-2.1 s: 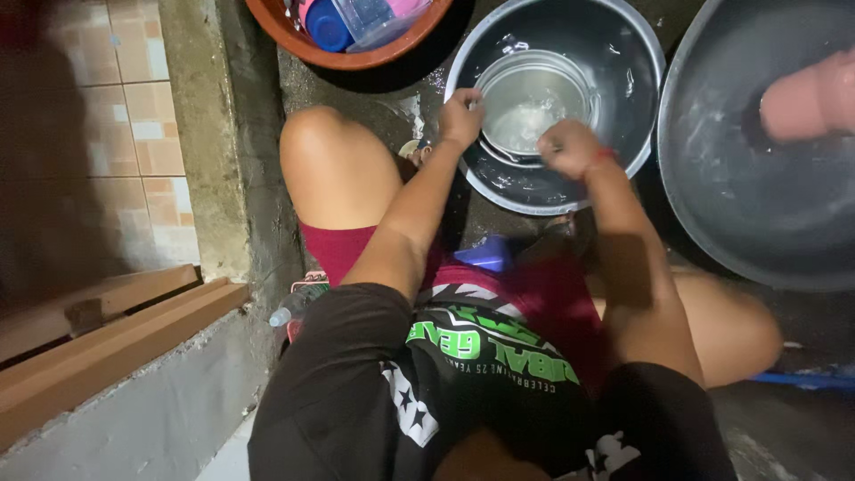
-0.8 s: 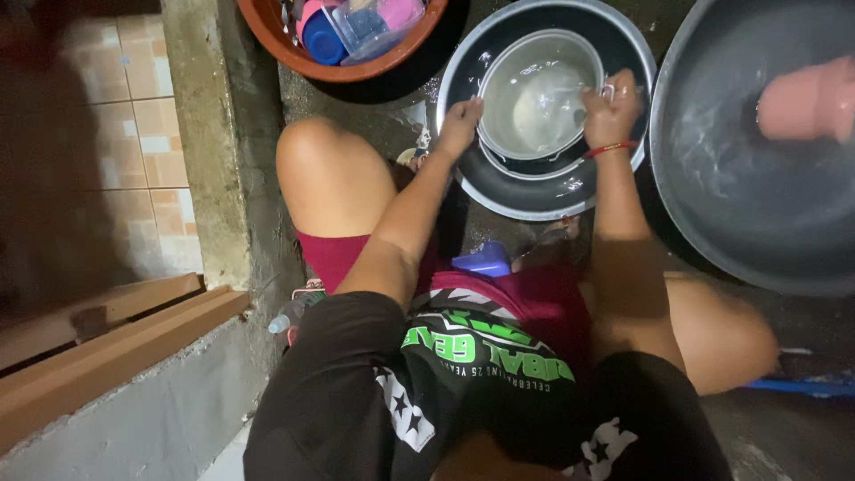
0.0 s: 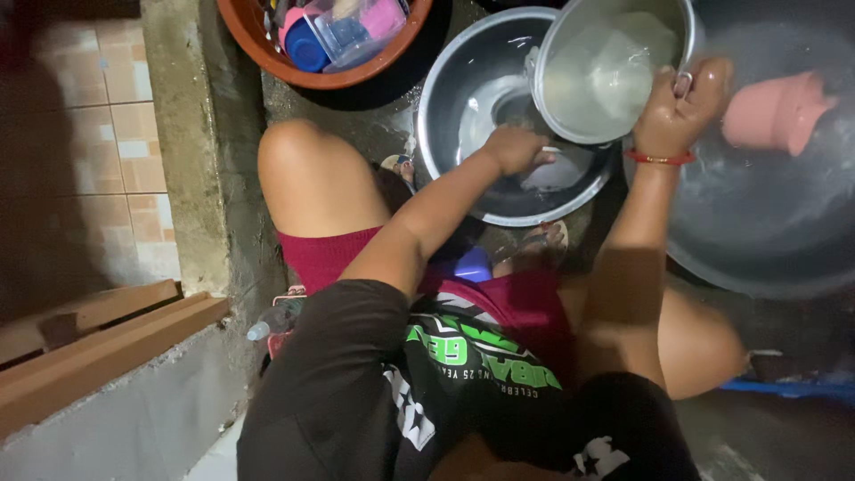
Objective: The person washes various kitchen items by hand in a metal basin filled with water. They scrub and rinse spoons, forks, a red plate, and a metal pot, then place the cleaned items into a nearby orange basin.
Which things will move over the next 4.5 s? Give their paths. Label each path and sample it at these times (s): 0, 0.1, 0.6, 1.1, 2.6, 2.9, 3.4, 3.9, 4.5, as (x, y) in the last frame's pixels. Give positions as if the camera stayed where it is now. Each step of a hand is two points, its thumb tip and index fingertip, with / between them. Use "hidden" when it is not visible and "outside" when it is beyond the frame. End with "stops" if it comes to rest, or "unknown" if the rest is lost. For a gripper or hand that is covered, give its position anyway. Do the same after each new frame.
small aluminum pot: (615, 64) (625, 59) (654, 39) (661, 15) outside outside outside outside outside
aluminum pot with blackened bottom: (545, 158) (542, 153) (531, 123) (543, 111) (577, 24) (582, 6) outside outside outside
medium metal basin: (518, 118) (518, 118) (518, 118) (518, 118) (518, 118) (518, 118) (518, 118) (518, 118) (552, 119)
left hand: (549, 161)/(541, 153) (554, 143)/(552, 132) (541, 80)/(540, 76) (535, 54)/(527, 64) (498, 81)/(508, 85) (502, 66)/(511, 67) (517, 20)/outside (507, 39)/outside (491, 78)/(472, 32)
right hand: (666, 71)/(683, 85) (672, 73)/(685, 88) (668, 49)/(672, 62) (639, 54)/(640, 58) (631, 25)/(644, 36) (611, 36)/(648, 31) (642, 1)/outside outside (652, 16)/(647, 23)

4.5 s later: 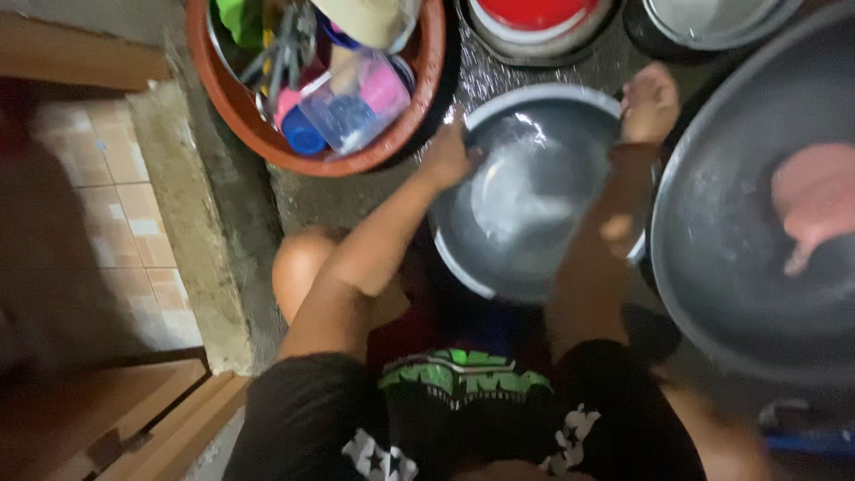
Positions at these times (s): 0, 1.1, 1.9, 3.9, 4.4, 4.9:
medium metal basin: (541, 194) (521, 206) (689, 267) (751, 387) (703, 360) (454, 236)
left hand: (476, 155)/(454, 111) (434, 153)/(436, 145) (668, 154)/(687, 131) unknown
right hand: (644, 75)/(639, 81) (589, 268)/(600, 261) (682, 324)/(678, 327) (760, 417)/(814, 423) (763, 405)/(794, 389) (532, 240)/(543, 234)

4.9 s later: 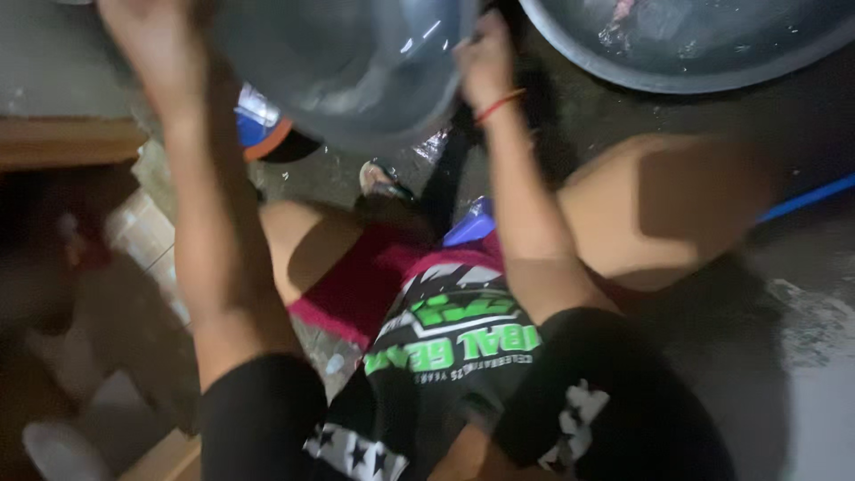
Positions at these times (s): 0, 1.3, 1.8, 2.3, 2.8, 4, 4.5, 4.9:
medium metal basin: (347, 56) (423, 44) (417, 15) outside outside outside outside outside
right hand: (463, 45)/(472, 33) (489, 80)/(489, 67) outside outside outside outside outside outside

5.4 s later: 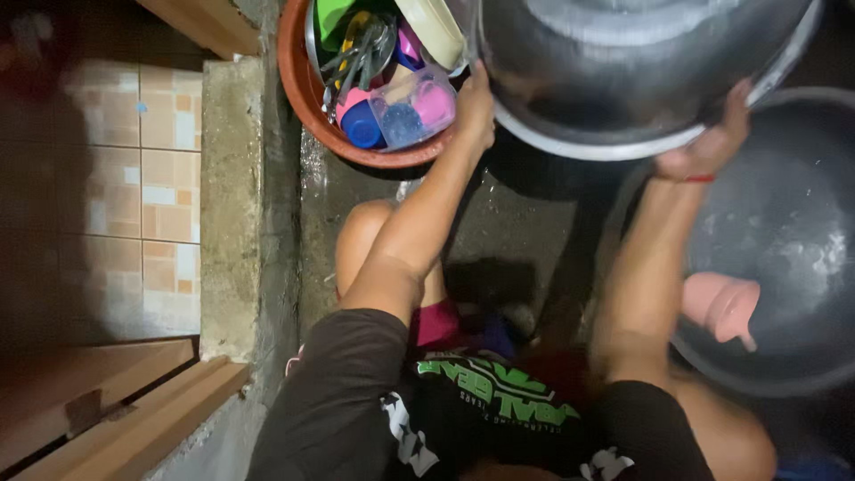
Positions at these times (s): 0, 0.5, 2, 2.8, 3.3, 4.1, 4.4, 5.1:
medium metal basin: (639, 56) outside outside (433, 77) (406, 109) (383, 110) (400, 119) (400, 119)
orange basin of dishes: (381, 67) (386, 33) (443, 106) (587, 208) (587, 208) (587, 208) (567, 208) (590, 186)
pink water dipper: (720, 305) (720, 305) (720, 305) (720, 305) (720, 305) (766, 321) (781, 292) (825, 266)
left hand: (483, 63)/(496, 72) (464, 124)/(457, 120) (532, 177)/(534, 157) (393, 133)/(360, 128) (384, 165)/(373, 160) (417, 152)/(419, 159) (441, 194)/(431, 192) (497, 248)/(505, 245)
right hand: (739, 91)/(723, 59) outside outside (441, 153)/(433, 144) (468, 174)/(465, 147) (793, 334)/(805, 339) (787, 305)/(792, 309) (751, 279)/(751, 289)

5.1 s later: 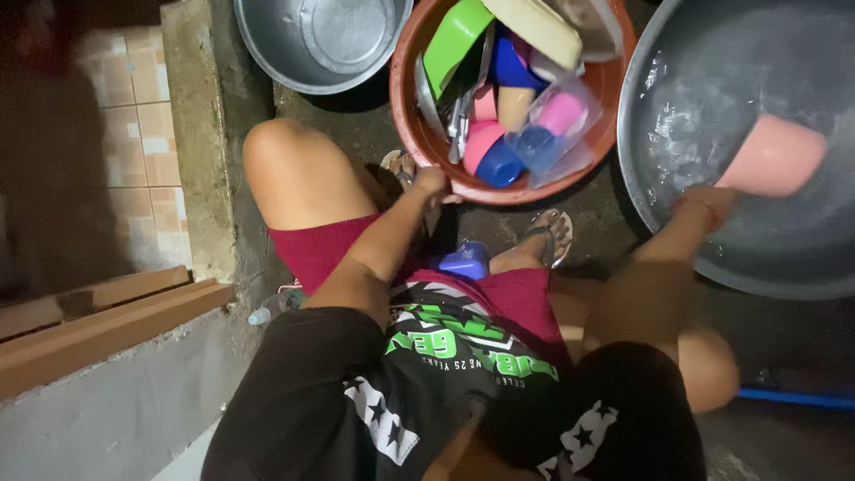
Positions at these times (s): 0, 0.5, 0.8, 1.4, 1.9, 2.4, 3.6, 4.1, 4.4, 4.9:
orange basin of dishes: (513, 83) (485, 71) stops
pink water dipper: (775, 156) (744, 130) (733, 67) (597, 33) (570, 22) (754, 130) (601, 25) (573, 21) (555, 26) (768, 140)
left hand: (441, 167)/(452, 164) (487, 183)/(491, 194) (531, 110)/(533, 114) (520, 67)/(526, 70) (517, 54)/(516, 66) (518, 75)/(517, 93) (520, 68)/(524, 78) (511, 61)/(512, 75) (511, 57)/(510, 61) (470, 74)/(454, 27)
right hand: (694, 174)/(693, 184) (699, 144)/(692, 162) (675, 102)/(666, 124) (557, 85)/(566, 89) (553, 88)/(560, 85) (678, 173)/(676, 180) (560, 82)/(559, 84) (535, 89)/(552, 86) (549, 91)/(549, 81) (682, 172)/(678, 179)

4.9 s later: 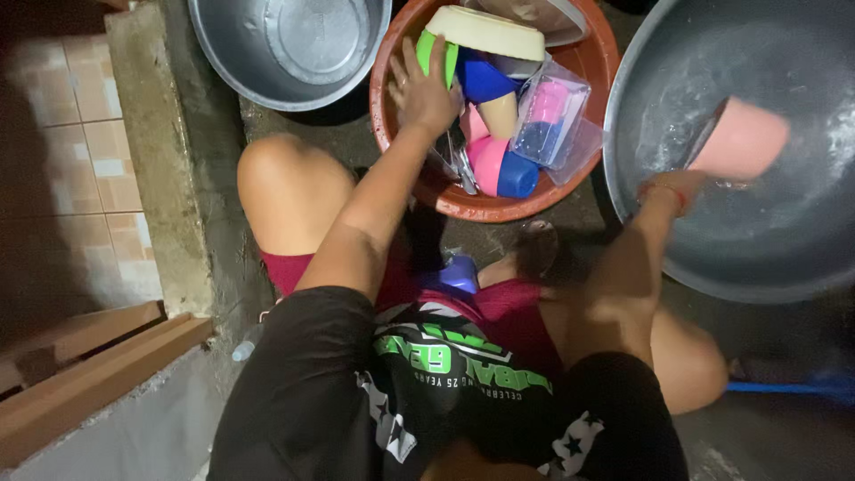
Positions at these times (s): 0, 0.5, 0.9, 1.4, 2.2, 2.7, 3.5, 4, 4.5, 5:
pink water dipper: (739, 140) (703, 109) (671, 58) (599, 47) (688, 45) (689, 124) (664, 52) (588, 42) (547, 35) (743, 92)
right hand: (665, 176)/(661, 183) (665, 131)/(657, 140) (625, 112)/(625, 116) (570, 107)/(577, 101) (633, 105)/(635, 109) (643, 165)/(641, 173) (620, 105)/(615, 112) (559, 104)/(566, 99) (540, 110)/(547, 104) (664, 144)/(676, 141)

